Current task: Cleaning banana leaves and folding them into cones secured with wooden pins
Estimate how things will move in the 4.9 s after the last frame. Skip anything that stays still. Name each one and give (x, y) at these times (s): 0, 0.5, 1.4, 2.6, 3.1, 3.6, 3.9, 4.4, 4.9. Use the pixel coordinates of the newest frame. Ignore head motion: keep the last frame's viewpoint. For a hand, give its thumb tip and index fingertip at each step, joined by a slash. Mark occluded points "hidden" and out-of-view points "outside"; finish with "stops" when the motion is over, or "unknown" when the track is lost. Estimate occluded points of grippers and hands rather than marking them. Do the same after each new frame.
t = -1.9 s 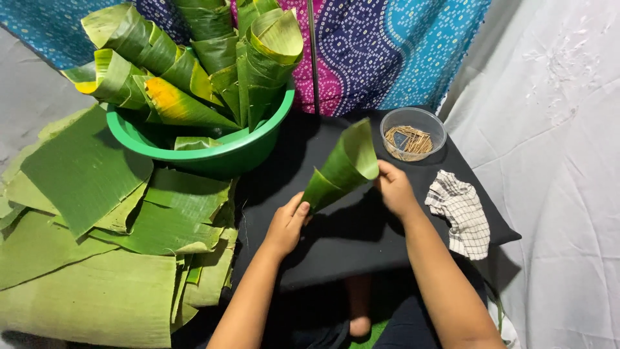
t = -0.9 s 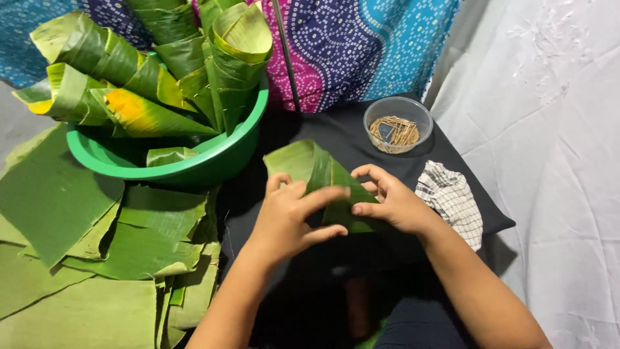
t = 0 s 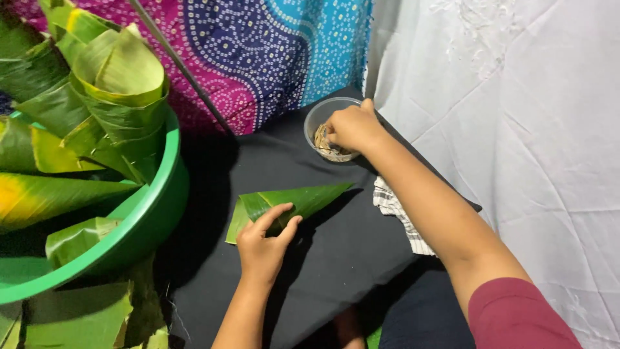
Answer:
banana leaf cone: (286, 204) (267, 203) (265, 206) (267, 207) stops
left hand: (298, 220)/(290, 206) (280, 215)/(269, 202) stops
right hand: (332, 139)/(334, 139) (326, 114)/(327, 118) (338, 131)/(335, 132) (334, 135)/(330, 136) (330, 125)/(329, 126) (339, 124)/(335, 132) (338, 128)/(342, 131) (342, 131)/(347, 140) (342, 130)/(346, 131)

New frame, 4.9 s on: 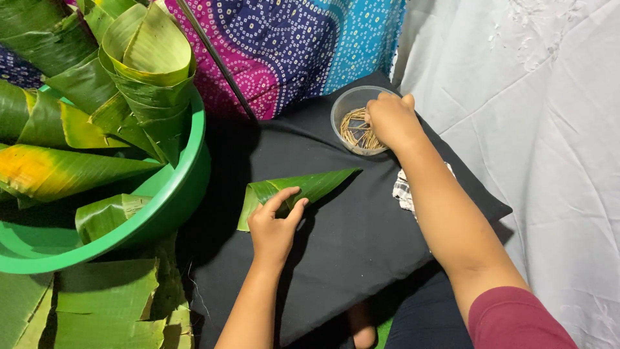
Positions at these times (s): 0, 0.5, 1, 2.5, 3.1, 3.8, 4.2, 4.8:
banana leaf cone: (293, 191) (289, 190) (265, 191) (251, 192) (257, 195) (263, 197) (257, 193) (262, 194)
thin wooden pin: hidden (368, 125) (296, 162) hidden (287, 189) (295, 192) (289, 184) (290, 194)
left hand: (303, 203)/(295, 189) (302, 201)/(291, 186) (288, 196)/(273, 181) (281, 196)/(268, 177) (284, 201)/(282, 191) (284, 207)/(286, 193) (279, 203)/(278, 187) (281, 206)/(280, 186)
right hand: (369, 119)/(373, 120) (372, 119)/(372, 120) (306, 154)/(307, 153) (282, 170)/(283, 171) (286, 181)/(287, 184) (296, 194)/(297, 189) (295, 181)/(293, 176) (295, 187)/(295, 184)

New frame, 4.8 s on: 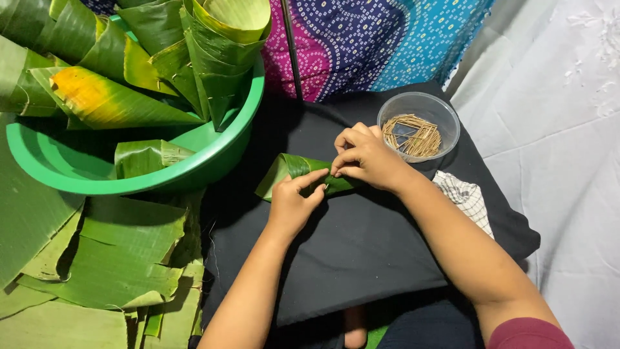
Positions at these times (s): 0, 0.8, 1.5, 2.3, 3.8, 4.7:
banana leaf cone: (310, 174) (308, 171) (305, 151) outside (268, 20) (268, 20)
rectangular banana leaf piece: (64, 329) (64, 329) (64, 329) (64, 329) (119, 282) (76, 243)
left hand: (319, 190)/(323, 170) (319, 189)/(323, 162) (306, 194)/(277, 163) outside (64, 320)/(13, 305) outside
right hand: (336, 175)/(338, 171) (336, 172)/(337, 168) (349, 185)/(333, 149) (272, 3)/outside (156, 294)/(85, 281) (167, 227)/(158, 220)

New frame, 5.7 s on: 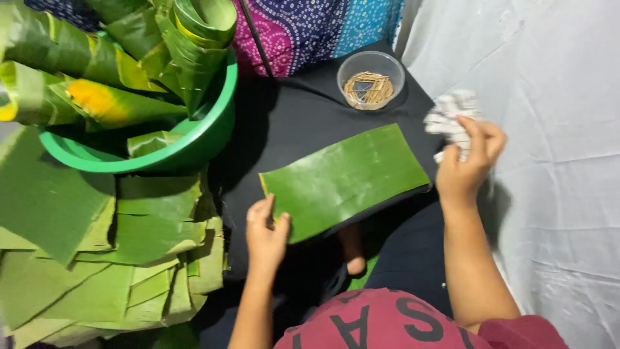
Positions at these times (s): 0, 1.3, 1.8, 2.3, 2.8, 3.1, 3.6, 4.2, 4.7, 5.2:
rectangular banana leaf piece: (344, 182) (357, 179) (348, 182) (354, 181) (350, 184) (352, 186) (329, 210) (325, 197) (336, 190) (328, 198)
white checkered cloth: (455, 121) (296, 195) (348, 161) (302, 212) (382, 178) (435, 138) (433, 135) (425, 112) (269, 198) (361, 140)
left hand: (285, 217)/(271, 195) (295, 223)/(273, 195) (296, 224)/(276, 195) (278, 219)/(280, 195) (283, 217)/(279, 197) (309, 250)/(310, 219) (254, 237)/(261, 223) (270, 222)/(244, 199) (276, 228)/(256, 213) (274, 226)/(262, 205)
right hand: (449, 147)/(449, 118) (306, 192)/(309, 184) (359, 171)/(357, 163) (316, 206)/(311, 201) (385, 185)/(376, 179) (434, 157)/(426, 138) (425, 194)/(414, 180) (418, 135)/(416, 113) (275, 205)/(268, 191) (362, 161)/(360, 141)

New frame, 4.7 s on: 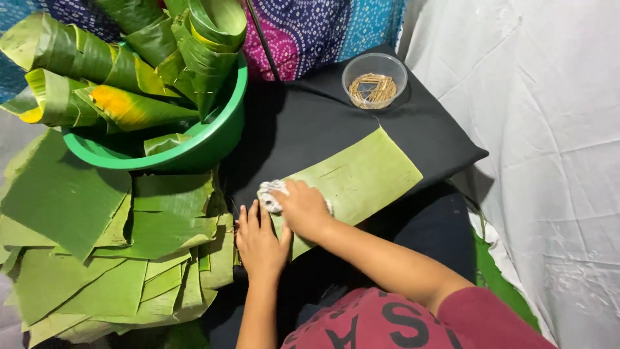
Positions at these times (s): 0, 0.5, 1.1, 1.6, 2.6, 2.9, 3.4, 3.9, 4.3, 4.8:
rectangular banana leaf piece: (344, 189) (336, 196) (340, 192) (343, 188) (286, 216) (317, 206) (336, 222) (308, 197) (320, 226) (323, 223)
white checkered cloth: (279, 196) (368, 140) (351, 174) (424, 128) (426, 145) stops
left hand: (286, 226)/(266, 211) (284, 223)/(273, 203) (276, 224)/(269, 202) (309, 247)/(300, 215) (319, 236)/(320, 217) (314, 245)/(320, 229) (306, 223)/(293, 192) (274, 230)/(275, 207) (290, 244)/(283, 204) (305, 243)/(288, 212)
right hand: (285, 203)/(278, 190) (368, 162)/(366, 142) (354, 196)/(344, 172) (421, 146)/(416, 125) (365, 214)/(352, 196) (369, 250)/(358, 234) (318, 191)/(308, 187) (328, 193)/(313, 187) (325, 196)/(325, 199) (332, 189)/(336, 190)

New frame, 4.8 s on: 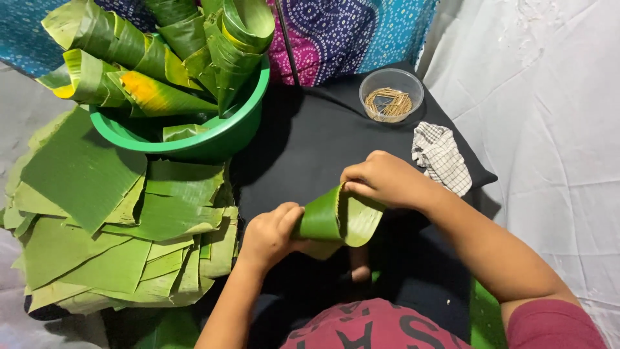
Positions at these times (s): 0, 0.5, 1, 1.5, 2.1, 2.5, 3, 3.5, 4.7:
rectangular banana leaf piece: (334, 219) (334, 221) (319, 200) (343, 233) (336, 219) (339, 212) (319, 176) (346, 197) (305, 149)
left hand: (313, 237)/(302, 205) (325, 250)/(318, 206) (319, 230)/(297, 199) (338, 268)/(333, 233) (325, 247)/(322, 227) (337, 261)/(325, 215) (311, 219)/(301, 188) (320, 218)/(310, 194) (310, 185)/(307, 165)
right hand: (347, 187)/(351, 188) (341, 183)/(323, 183) (342, 186)/(353, 151) (363, 200)/(362, 212) (364, 217)/(356, 196) (362, 192)/(353, 183) (346, 201)/(336, 184) (374, 181)/(365, 170) (384, 100)/(379, 97)

